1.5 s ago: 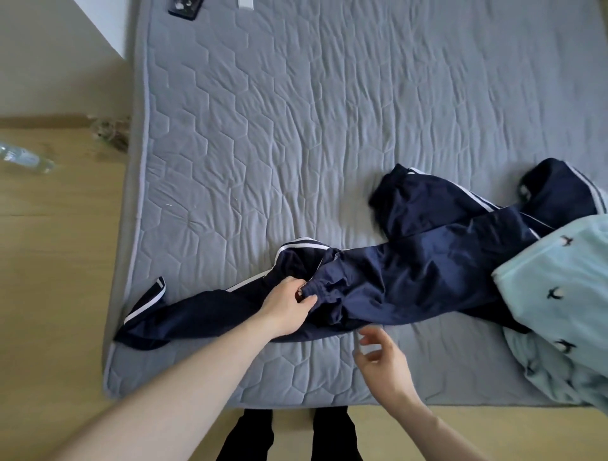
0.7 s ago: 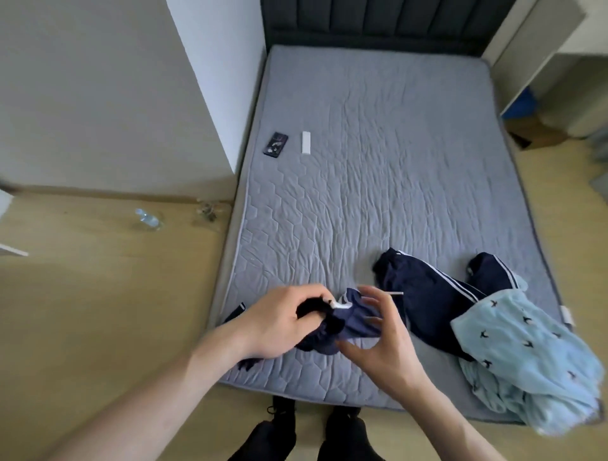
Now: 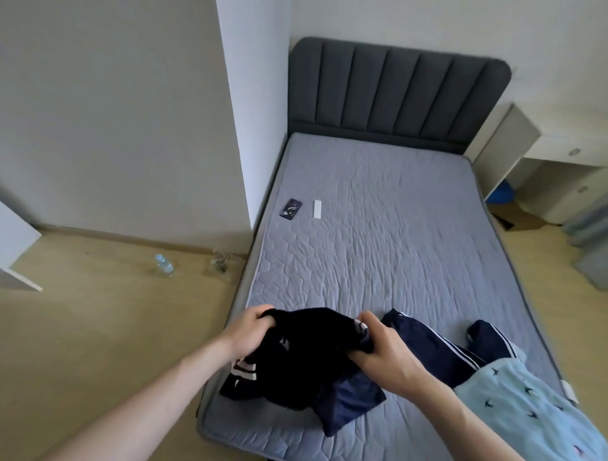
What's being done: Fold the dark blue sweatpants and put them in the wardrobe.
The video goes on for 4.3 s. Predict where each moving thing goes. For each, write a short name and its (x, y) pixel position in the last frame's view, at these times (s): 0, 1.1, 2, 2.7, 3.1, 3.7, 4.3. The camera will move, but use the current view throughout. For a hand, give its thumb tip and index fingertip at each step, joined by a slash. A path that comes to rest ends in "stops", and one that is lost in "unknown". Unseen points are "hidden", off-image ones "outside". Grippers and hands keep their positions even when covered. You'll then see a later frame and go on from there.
shiny navy striped sweatpants: (309, 361) (388, 58) (319, 337) (318, 357) (333, 340) (332, 333) (345, 319)
left hand: (279, 322)/(277, 331) outside (273, 378)/(277, 373) (296, 405)/(311, 402) (341, 437)/(340, 434) (292, 329)/(280, 315) (302, 331)/(286, 309)
right hand: (350, 350)/(360, 341) outside (347, 392)/(337, 388) (353, 426)/(344, 420) (379, 406)/(371, 400) (334, 344)/(337, 339) (366, 333)/(363, 336)

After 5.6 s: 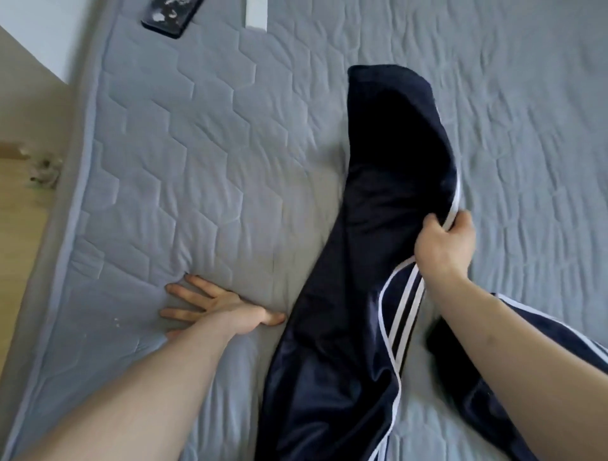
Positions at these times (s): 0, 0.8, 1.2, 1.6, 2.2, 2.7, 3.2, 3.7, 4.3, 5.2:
shiny navy striped sweatpants: (356, 280) (359, 273) (349, 291) (342, 315) (333, 379) (338, 409) (338, 425) (393, 421) (359, 335) outside
right hand: (435, 214)/(433, 219) (431, 156)/(454, 139) (409, 196)/(415, 207) (379, 295)/(389, 298) (381, 383)/(392, 407) outside outside outside (375, 424)/(393, 418) outside

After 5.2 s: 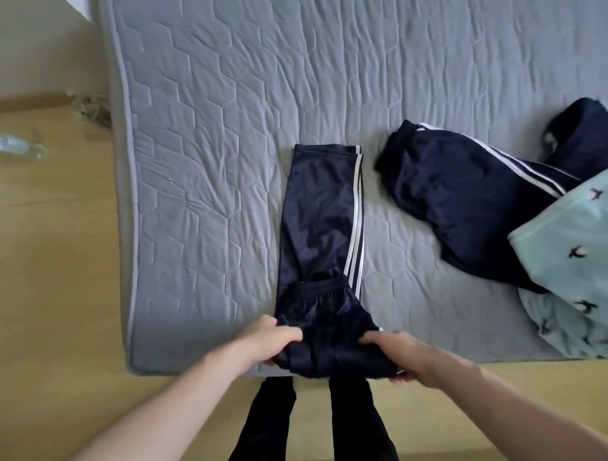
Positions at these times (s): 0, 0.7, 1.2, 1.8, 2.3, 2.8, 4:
shiny navy striped sweatpants: (323, 280) (323, 220) (322, 231) (321, 267) (326, 300) outside hidden
left hand: (303, 339)/(293, 344) (305, 181)/(286, 162) (324, 210)/(315, 160) (300, 270)/(277, 255) (282, 299)/(273, 278) outside unknown
right hand: (361, 344)/(368, 357) (351, 252)/(364, 257) (336, 269)/(347, 272) (347, 259)/(369, 248) (365, 291)/(376, 276) outside unknown

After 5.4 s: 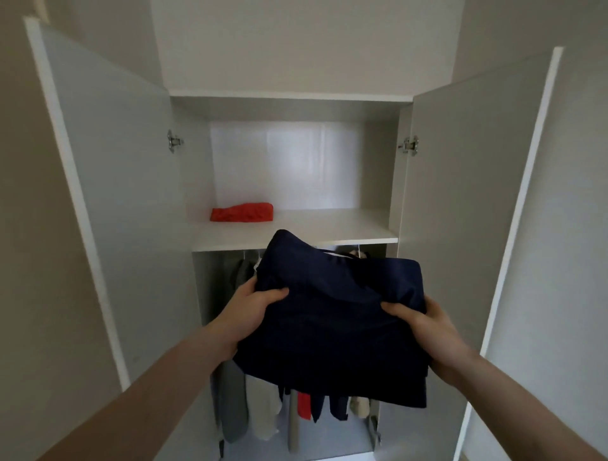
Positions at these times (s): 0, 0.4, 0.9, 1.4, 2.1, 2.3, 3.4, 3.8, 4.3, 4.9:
shiny navy striped sweatpants: (334, 323) (318, 253) (300, 224) (305, 218) (306, 209) (308, 206) (303, 201) (300, 203) (297, 201) hidden
left hand: (288, 289)/(287, 275) (287, 232)/(282, 225) (281, 207)/(281, 205) (289, 206)/(275, 199) (304, 222)/(296, 216) (306, 217)/(297, 213) (300, 211)/(293, 209) (297, 211)/(290, 209) (304, 220)/(302, 206) (404, 294)/(418, 280)
right hand: (382, 306)/(386, 292) (349, 243)/(355, 237) (325, 219)/(330, 220) (324, 208)/(336, 197) (314, 220)/(318, 212) (315, 218)/(319, 210) (310, 211)/(315, 203) (306, 220)/(313, 214) (315, 230)/(323, 225) (425, 329)/(447, 309)

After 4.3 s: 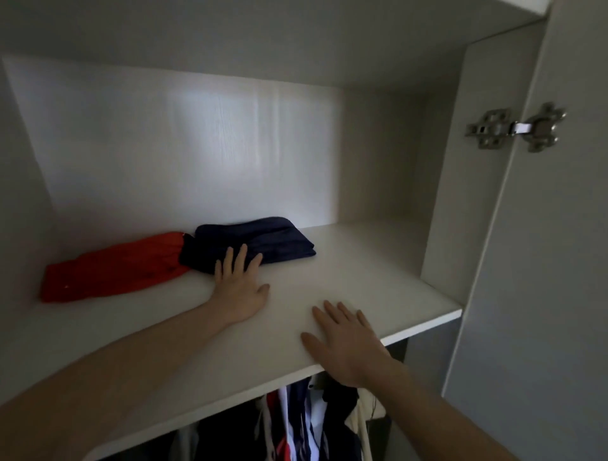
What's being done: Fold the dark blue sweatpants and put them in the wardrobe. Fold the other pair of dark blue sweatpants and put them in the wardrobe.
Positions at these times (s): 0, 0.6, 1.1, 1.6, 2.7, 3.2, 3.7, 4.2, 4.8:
left hand: (266, 282)/(258, 251) outside unknown

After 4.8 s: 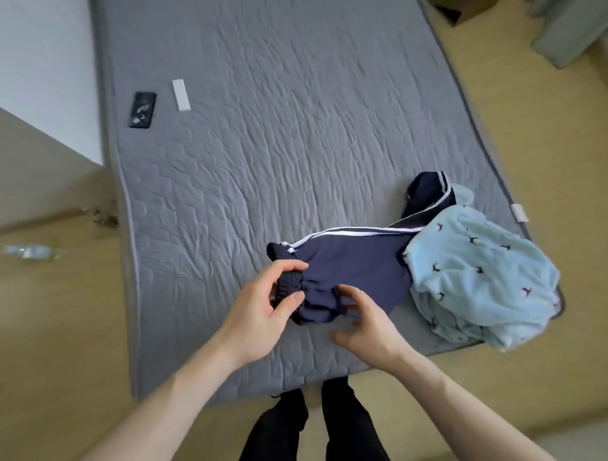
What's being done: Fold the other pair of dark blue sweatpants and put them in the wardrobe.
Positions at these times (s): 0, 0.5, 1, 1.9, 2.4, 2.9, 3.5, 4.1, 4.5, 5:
matte navy striped sweatpants: (356, 266) (187, 367) (167, 440) (202, 342) hidden outside (255, 281) (276, 289) (283, 283) (296, 268)
left hand: (299, 295)/(307, 271) outside/(66, 381) outside/(47, 452) outside unknown
right hand: (333, 338)/(335, 291) (238, 406)/(260, 295) outside (233, 239)/(249, 248) unknown

